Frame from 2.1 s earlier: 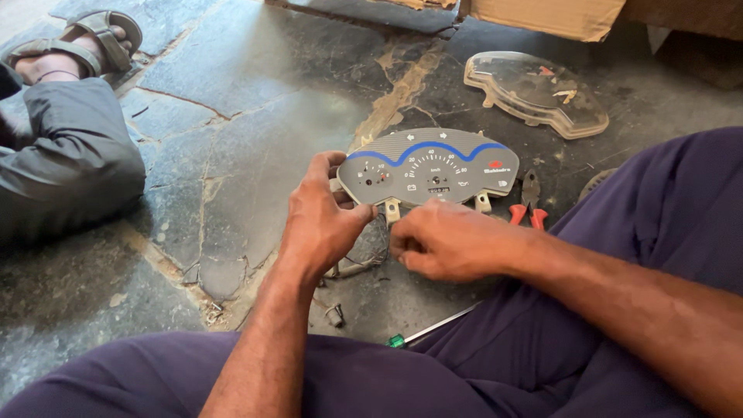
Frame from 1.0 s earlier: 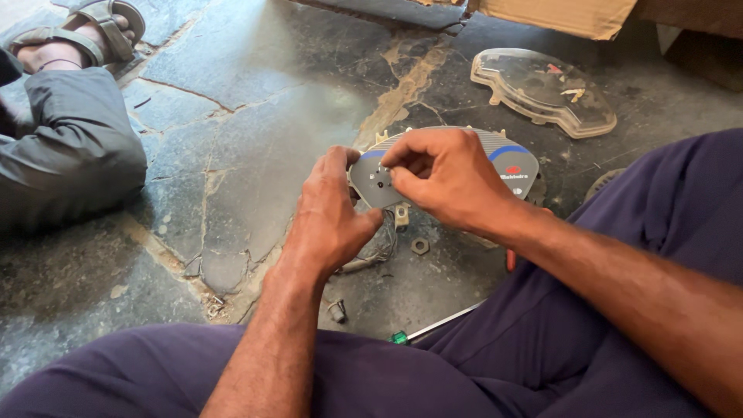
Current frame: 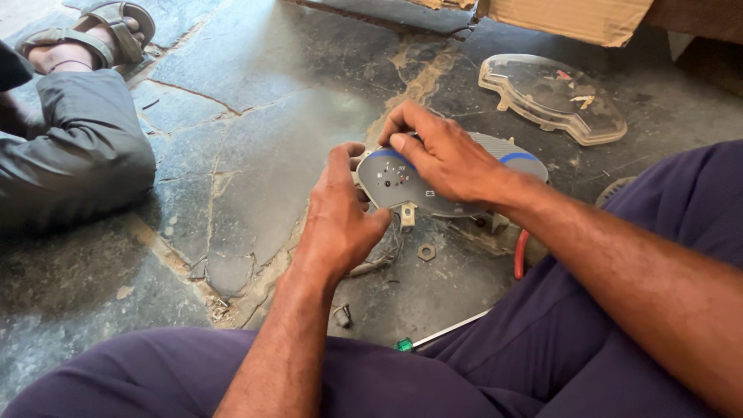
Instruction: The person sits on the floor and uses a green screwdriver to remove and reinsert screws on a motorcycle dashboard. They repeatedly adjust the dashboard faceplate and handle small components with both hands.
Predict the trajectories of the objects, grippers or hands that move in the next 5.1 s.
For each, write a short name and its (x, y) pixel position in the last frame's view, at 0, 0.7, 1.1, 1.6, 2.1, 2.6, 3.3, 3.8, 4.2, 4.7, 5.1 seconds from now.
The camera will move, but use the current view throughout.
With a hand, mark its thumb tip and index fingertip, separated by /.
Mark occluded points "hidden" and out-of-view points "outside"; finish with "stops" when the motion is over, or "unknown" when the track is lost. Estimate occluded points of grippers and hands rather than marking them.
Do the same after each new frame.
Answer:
left hand: (383, 203)/(358, 143) (383, 204)/(357, 156) (389, 206)/(364, 155) (389, 206)/(365, 155) (388, 210)/(364, 159) (396, 212)/(369, 154) stops
right hand: (397, 140)/(392, 134) (384, 141)/(378, 134) (386, 135)/(380, 132) (424, 99)/(422, 98) (420, 107)/(419, 105) (421, 109)/(419, 109) (431, 111)/(429, 111) (451, 189)/(452, 169) (435, 217)/(438, 178) (447, 192)/(446, 169) (435, 220)/(433, 165)

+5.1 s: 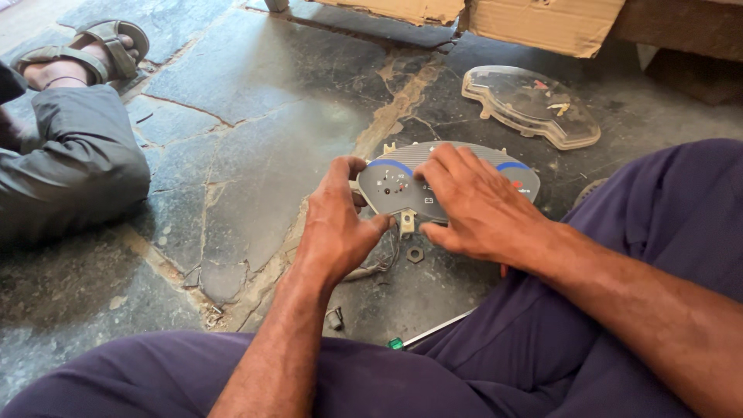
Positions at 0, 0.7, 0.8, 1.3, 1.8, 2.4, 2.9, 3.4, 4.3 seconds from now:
left hand: (390, 216)/(362, 164) (388, 218)/(362, 163) (388, 220)/(361, 166) (392, 225)/(367, 165) (390, 227)/(371, 166) (386, 222)/(368, 162) (386, 221)/(368, 164) (379, 216)/(365, 159) (372, 215)/(367, 162)
right hand: (426, 229)/(422, 175) (434, 233)/(418, 135) (435, 231)/(417, 136) (439, 231)/(421, 140) (438, 232)/(419, 142) (437, 234)/(417, 142) (432, 136)/(415, 127) (412, 254)/(397, 254) (386, 232)/(394, 228)

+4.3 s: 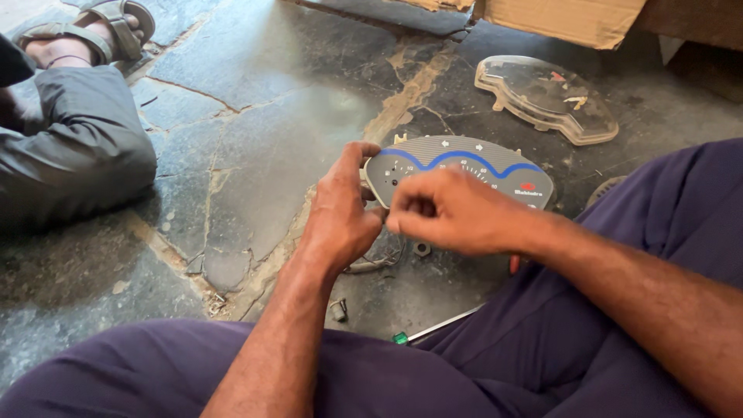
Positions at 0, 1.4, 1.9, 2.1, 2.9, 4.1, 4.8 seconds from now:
grey motorcycle dashboard with blue stripe: (457, 172) (463, 159) (423, 166) (420, 162) (431, 175) (459, 179) (456, 182)
left hand: (380, 205)/(376, 151) (379, 193)/(371, 168) (393, 177)/(363, 137) (393, 184)/(364, 141) (392, 193)/(366, 147) (389, 206)/(377, 147) (392, 209)/(378, 148)
right hand: (394, 223)/(402, 220) (349, 191)/(346, 178) (188, 285)/(169, 288) (194, 309)/(179, 296) (158, 217)/(155, 208) (392, 172)/(389, 161) (391, 176)/(398, 161)

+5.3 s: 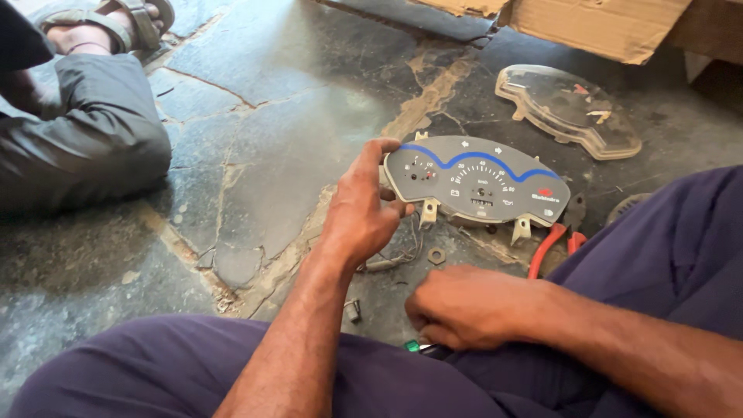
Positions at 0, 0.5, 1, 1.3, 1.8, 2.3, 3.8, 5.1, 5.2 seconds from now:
left hand: (409, 205)/(399, 145) (400, 204)/(396, 144) (401, 208)/(394, 147) (400, 207)/(394, 148) (401, 207)/(394, 146) (397, 208)/(392, 148) (406, 201)/(389, 145) (413, 205)/(395, 139) (422, 196)/(394, 142)
right hand: (430, 336)/(432, 328) (451, 293)/(443, 279) (443, 279)/(442, 273) (469, 262)/(455, 255) (443, 291)/(442, 279) (436, 291)/(440, 282) (415, 195)/(407, 181) (484, 338)/(474, 317) (481, 333)/(471, 319)

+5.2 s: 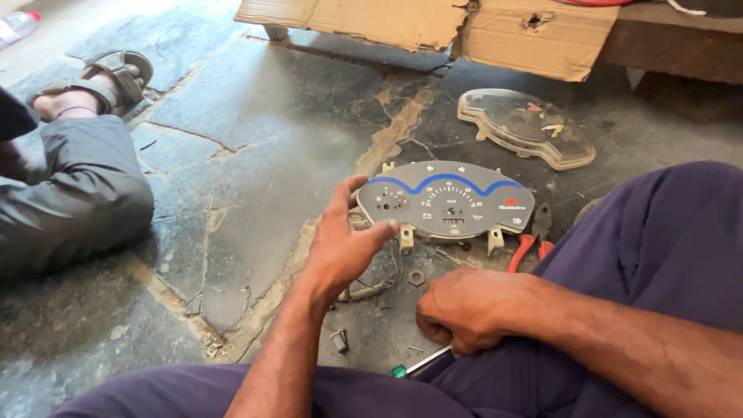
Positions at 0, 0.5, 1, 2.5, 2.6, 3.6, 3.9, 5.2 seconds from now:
green-handled screwdriver: (401, 372) (401, 371) (400, 370) outside outside (484, 56) (457, 88) (429, 118)
left hand: (393, 225)/(363, 176) (379, 208)/(366, 193) (374, 208)/(382, 202) (368, 209)/(371, 201) (370, 207)/(375, 198) (369, 207)/(370, 200) (394, 216)/(352, 184) (385, 212)/(355, 188)
right hand: (464, 352)/(453, 338) (461, 353)/(456, 339) (463, 351)/(457, 337) (557, 90)/(510, 69) (542, 88)/(514, 57) (441, 109)/(432, 89) (421, 129)/(424, 115) (401, 165)/(393, 157)

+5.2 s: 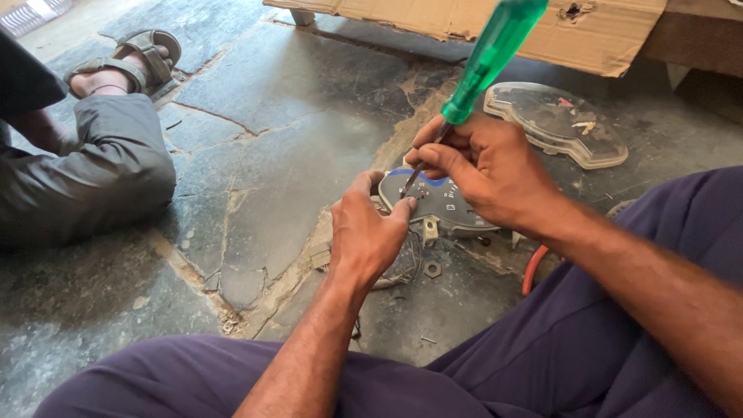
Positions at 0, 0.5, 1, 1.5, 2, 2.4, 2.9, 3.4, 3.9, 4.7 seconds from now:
green-handled screwdriver: (461, 104) (442, 104) (466, 91) (418, 107) (505, 86) (539, 65) (513, 73) (497, 77) (446, 319) (405, 322)
left hand: (408, 200)/(379, 174) (410, 202)/(379, 171) (410, 202)/(380, 169) (410, 204)/(388, 177) (407, 201)/(391, 189) (400, 196)/(395, 196) (392, 195)/(394, 190) (397, 203)/(391, 197) (400, 198)/(383, 182) (392, 200)/(382, 179)
right hand: (429, 151)/(421, 143) (400, 151)/(427, 145) (406, 134)/(414, 133) (391, 165)/(397, 167) (457, 136)/(455, 151) (478, 113)/(477, 141) (484, 112)/(477, 104) (487, 99)/(483, 113) (473, 327)/(466, 320) (410, 304)/(416, 296)

